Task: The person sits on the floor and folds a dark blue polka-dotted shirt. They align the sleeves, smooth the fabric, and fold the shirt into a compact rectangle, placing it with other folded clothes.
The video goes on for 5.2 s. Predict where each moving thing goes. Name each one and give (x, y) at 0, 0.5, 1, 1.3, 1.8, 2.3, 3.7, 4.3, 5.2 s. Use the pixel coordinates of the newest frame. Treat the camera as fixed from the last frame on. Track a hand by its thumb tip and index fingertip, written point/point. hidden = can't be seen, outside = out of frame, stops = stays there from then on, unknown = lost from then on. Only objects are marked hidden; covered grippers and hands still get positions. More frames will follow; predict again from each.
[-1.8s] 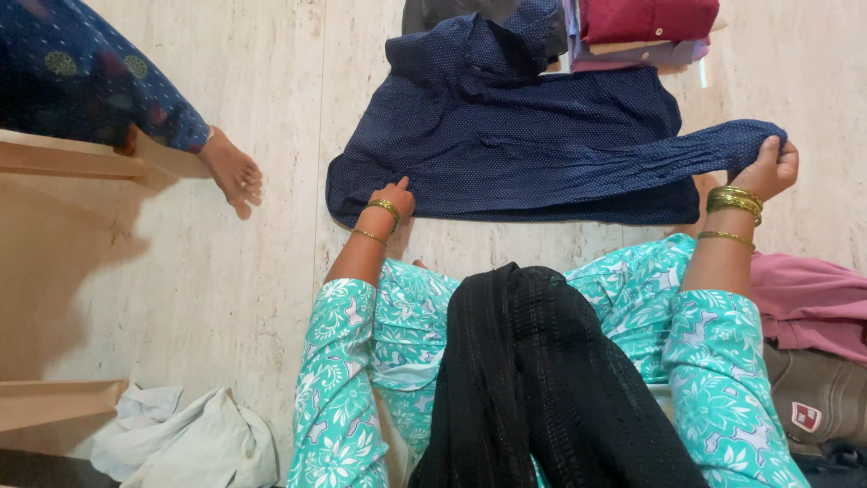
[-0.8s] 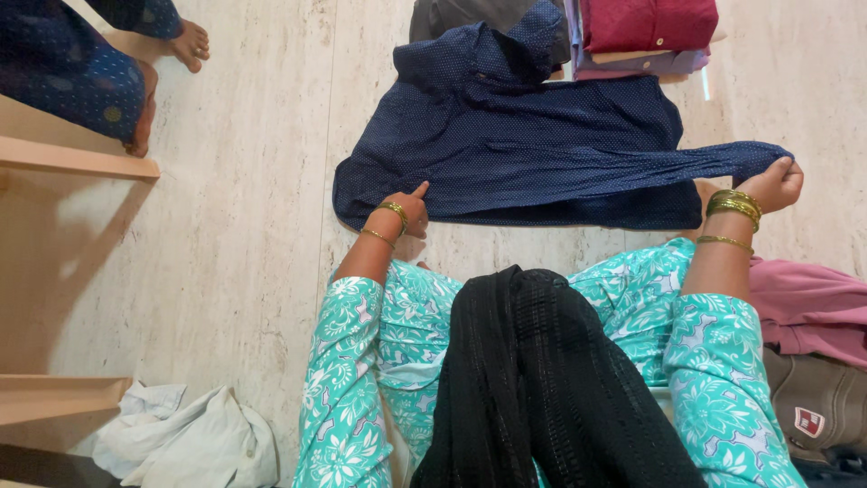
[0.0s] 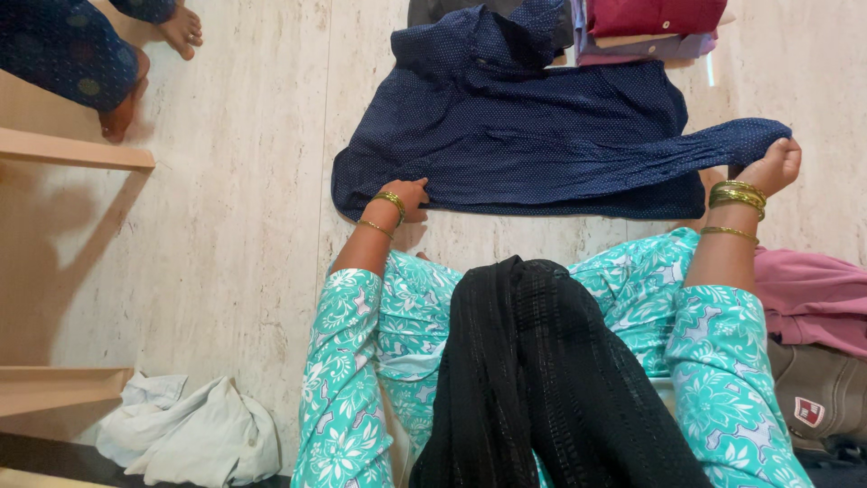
left hand: (420, 219)/(425, 199) (413, 174)/(415, 160) (380, 167)/(385, 166) (378, 180)/(381, 178) (381, 183)/(385, 183) (404, 184)/(404, 185) (408, 215)/(401, 202) (406, 197)/(408, 190) (402, 197)/(404, 189)
right hand: (798, 126)/(792, 118) (802, 126)/(792, 118) (771, 138)/(764, 128) (745, 155)/(755, 144) (590, 167)/(595, 165) (567, 192)/(570, 188) (573, 198)/(582, 190) (617, 209)/(628, 197) (632, 185)/(637, 180)

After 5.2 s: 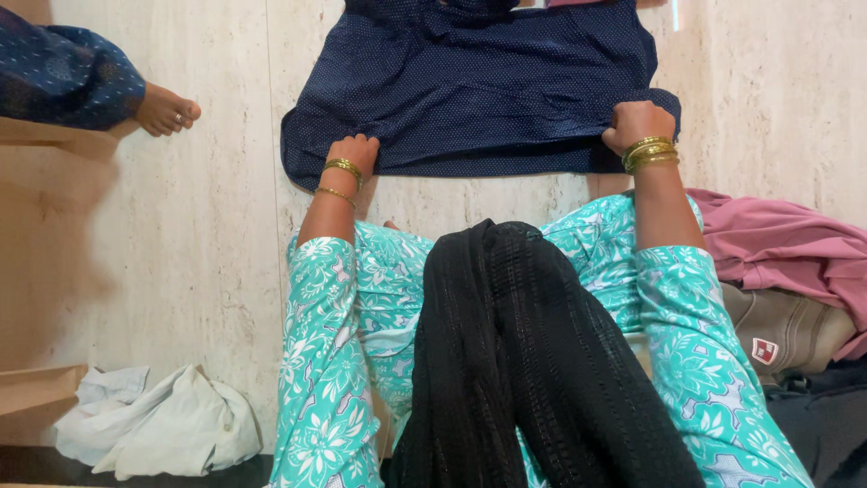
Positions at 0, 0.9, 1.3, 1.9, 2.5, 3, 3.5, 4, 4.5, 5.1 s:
dark blue polka-dotted shirt: (481, 81) (494, 83) (497, 78) (491, 84) (486, 83) (491, 83) (512, 92) (514, 98) (499, 111) (502, 116)
left hand: (367, 156)/(369, 146) (356, 147)/(352, 142) (369, 165)/(353, 146) (355, 142)/(355, 133) (353, 133)/(357, 130) (354, 155)/(348, 140) (348, 161)/(344, 152) (417, 161)/(436, 145) (393, 170)/(398, 162) (487, 180)/(500, 140)
right hand: (612, 134)/(616, 129) (662, 129)/(679, 126) (645, 138)/(690, 124) (718, 109)/(713, 101) (554, 158)/(561, 147) (554, 177)/(565, 156) (576, 184)/(587, 164) (525, 175)/(520, 147) (499, 208)/(488, 174) (511, 139)/(516, 133)

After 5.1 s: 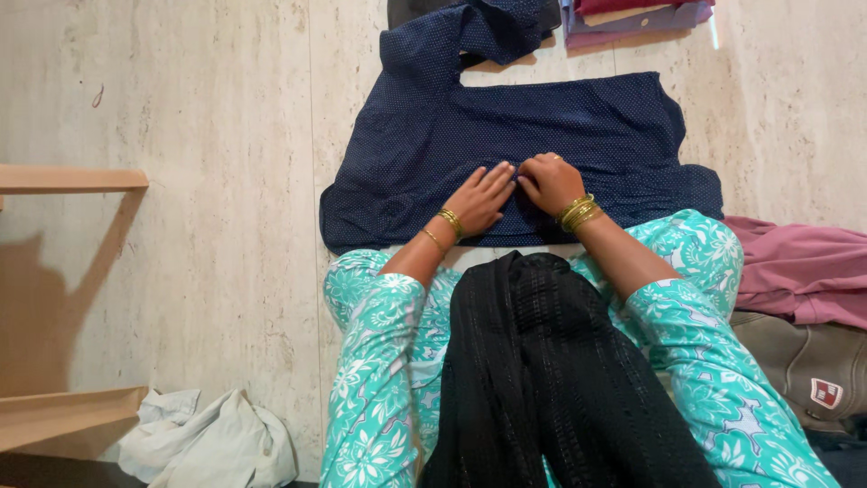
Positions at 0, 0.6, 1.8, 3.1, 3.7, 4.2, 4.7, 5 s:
dark blue polka-dotted shirt: (512, 159) (500, 158) stops
left hand: (501, 217)/(512, 180) (537, 243)/(547, 203) (539, 236)/(549, 199) stops
right hand: (521, 179)/(526, 173) (601, 138)/(616, 98) (543, 90)/(544, 89) (534, 87)/(537, 84) (464, 166)/(465, 141) (482, 136)/(480, 112) (553, 111)/(552, 94) (600, 100)/(613, 77)

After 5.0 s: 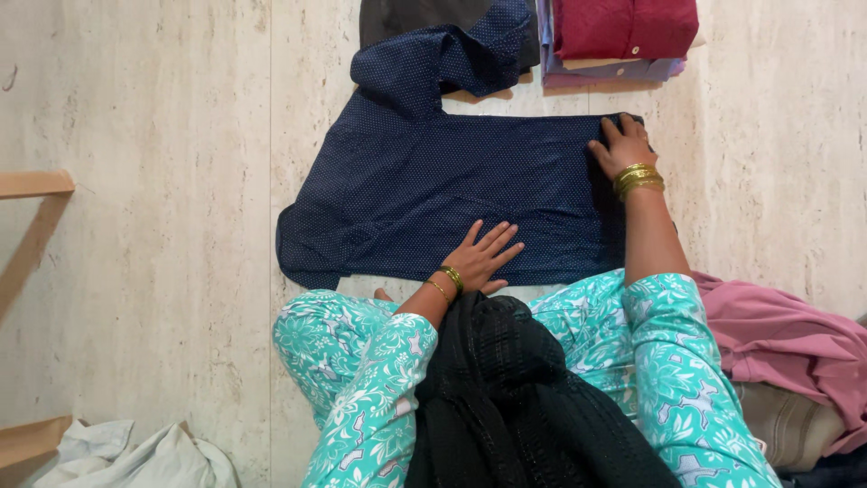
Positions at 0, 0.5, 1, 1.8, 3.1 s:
dark blue polka-dotted shirt: (471, 191) (475, 191) (477, 192) (485, 197) (494, 212)
left hand: (508, 282)/(521, 243) (508, 283)/(520, 244) (510, 284)/(524, 245) (375, 149)/(350, 121) (302, 186)/(311, 145)
right hand: (587, 143)/(603, 118) (470, 204)/(470, 166) (588, 150)/(618, 125) (591, 153)/(621, 124) (682, 191)/(683, 184)

